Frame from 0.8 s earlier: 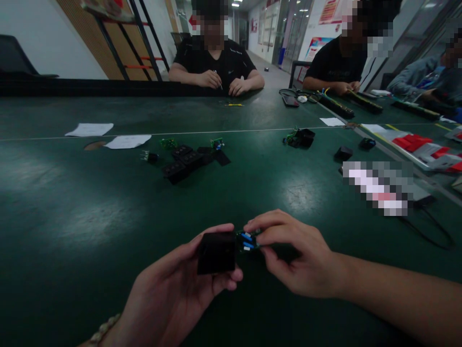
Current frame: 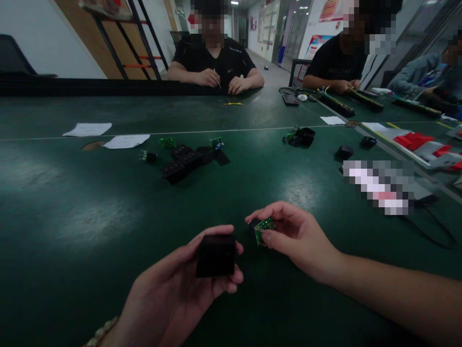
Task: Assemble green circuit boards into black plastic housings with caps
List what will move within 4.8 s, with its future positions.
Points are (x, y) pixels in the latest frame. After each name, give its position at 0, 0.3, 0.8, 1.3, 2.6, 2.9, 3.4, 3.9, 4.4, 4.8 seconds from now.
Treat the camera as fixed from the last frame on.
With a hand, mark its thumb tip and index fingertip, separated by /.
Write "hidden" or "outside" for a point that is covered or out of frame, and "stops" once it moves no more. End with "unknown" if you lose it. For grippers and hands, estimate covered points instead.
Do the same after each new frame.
green circuit board: (263, 231) (266, 230) (262, 232) (264, 227) (274, 229) stops
right hand: (259, 241)/(260, 221) (261, 235)/(267, 223) (261, 231)/(262, 222) (260, 236)/(261, 223) (265, 229)/(266, 222) (267, 231)/(268, 224) (266, 228)/(266, 222) (267, 228)/(267, 222) stops

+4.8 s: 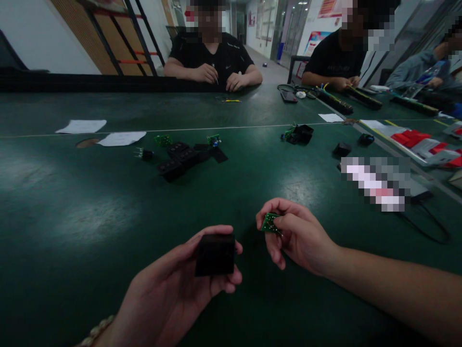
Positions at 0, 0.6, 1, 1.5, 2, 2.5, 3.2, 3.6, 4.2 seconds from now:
right hand: (267, 223)/(263, 218) (265, 222)/(262, 217) (267, 223)/(259, 216) (269, 223)/(258, 214) (266, 225)/(255, 213) (267, 229)/(254, 209) (270, 232)/(253, 208) (268, 234)/(255, 208) (266, 232)/(255, 209)

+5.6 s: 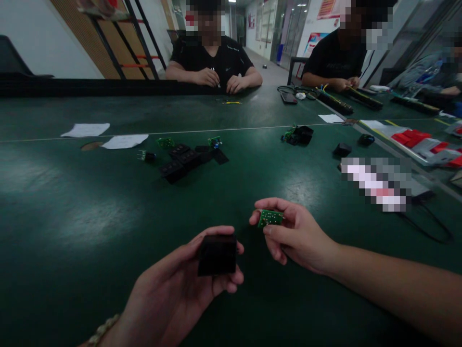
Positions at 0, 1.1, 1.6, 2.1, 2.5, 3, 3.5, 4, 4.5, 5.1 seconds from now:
green circuit board: (271, 219) (262, 240) (258, 223) (259, 217) (260, 228) (260, 236) (260, 236) (259, 238) (264, 244) (258, 252)
right hand: (259, 233)/(257, 207) (270, 242)/(271, 241) (266, 220)/(258, 212) (265, 205)/(253, 220) (256, 254)/(258, 221) (255, 251)/(250, 222) (261, 253)/(257, 228) (260, 256)/(257, 227) (266, 262)/(264, 232) (267, 260)/(256, 237)

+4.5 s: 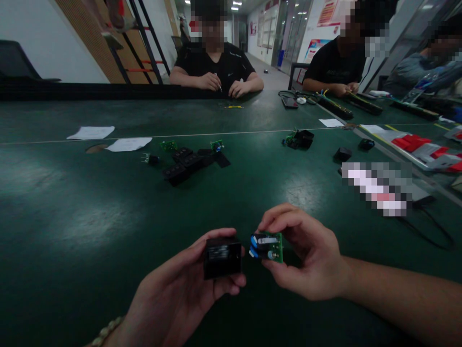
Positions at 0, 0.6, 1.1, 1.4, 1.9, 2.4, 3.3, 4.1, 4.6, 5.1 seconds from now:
black plastic housing: (222, 258) (224, 260) (228, 262) (233, 269) (234, 269) (230, 267) (232, 266) (248, 238) (255, 227) (241, 260)
green circuit board: (266, 247) (260, 254) (257, 274) (253, 278) (249, 273) (244, 268) (241, 269) hidden hidden (243, 259)
left hand: (210, 239)/(235, 234) (209, 245)/(234, 234) (212, 246)/(234, 234) (221, 258)/(237, 238) (221, 258)/(239, 240) (218, 254)/(240, 241) (218, 253)/(239, 240) (221, 242)/(252, 266) (226, 270)/(252, 277) (228, 257)/(247, 245)
right hand: (269, 265)/(267, 234) (269, 262)/(259, 239) (266, 284)/(256, 257) (260, 289)/(250, 260) (257, 294)/(250, 254) (260, 288)/(256, 258) (258, 291)/(254, 275) (263, 229)/(255, 230) (268, 216)/(260, 229) (261, 283)/(251, 255)

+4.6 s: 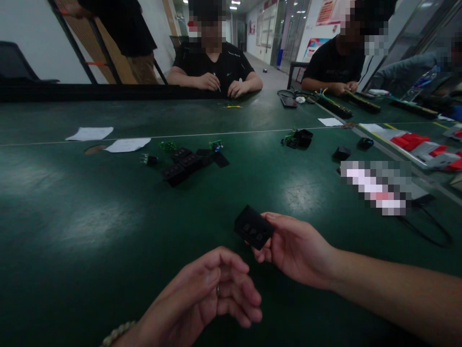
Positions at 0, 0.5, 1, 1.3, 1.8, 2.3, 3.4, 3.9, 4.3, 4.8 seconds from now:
black plastic housing: (253, 227) (239, 260) (238, 266) (238, 277) (222, 295) (221, 299) (222, 303) (232, 298) (231, 297) (236, 293)
green circuit board: hidden (241, 259) (240, 266) (247, 282) (250, 251) (251, 265) (254, 270) (249, 297) (246, 295) (242, 292)
left hand: (224, 270)/(250, 277) (227, 257)/(246, 245) (249, 289)/(240, 251) (254, 300)/(247, 259) (241, 273)/(249, 274) (253, 283)/(257, 288) (249, 291)/(256, 297) (251, 318)/(264, 270) (249, 319)/(263, 269) (245, 313)/(255, 266)
right hand: (266, 216)/(259, 229) (260, 283)/(249, 256) (257, 286)/(248, 261) (264, 301)/(254, 279) (260, 241)/(258, 245) (257, 253)/(256, 265) (256, 276)/(253, 268) (253, 325)/(245, 289) (250, 328)/(246, 288) (257, 312)/(249, 285)

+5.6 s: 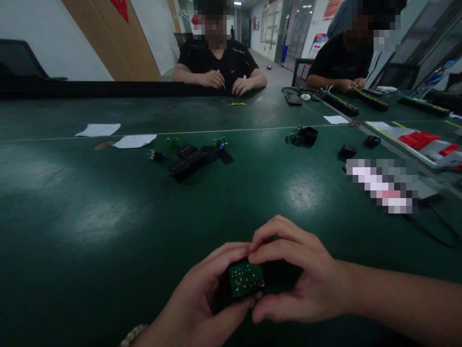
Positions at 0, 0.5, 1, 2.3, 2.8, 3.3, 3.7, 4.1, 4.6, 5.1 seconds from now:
black plastic housing: (241, 280) (241, 279) (241, 279) (221, 281) (229, 266) (232, 246) (231, 256) (244, 247) (235, 269) (236, 267)
green circuit board: (246, 280) (246, 278) (246, 276) (251, 251) (259, 225) (260, 235) (260, 228) (267, 217) (266, 237) (267, 239)
left hand: (253, 301)/(261, 257) (251, 296)/(260, 255) (249, 295)/(257, 253) (248, 268)/(253, 277) (248, 280)/(237, 240) (233, 254)/(227, 232) (242, 261)/(238, 232) (249, 276)/(240, 232) (250, 288)/(241, 255) (246, 283)/(242, 254)
right hand: (254, 326)/(247, 266) (263, 289)/(252, 269) (262, 293)/(251, 263) (261, 242)/(256, 243) (264, 238)/(258, 207) (264, 258)/(259, 227) (268, 244)/(260, 224) (268, 235)/(262, 213) (272, 244)/(267, 235) (268, 253)/(267, 233)

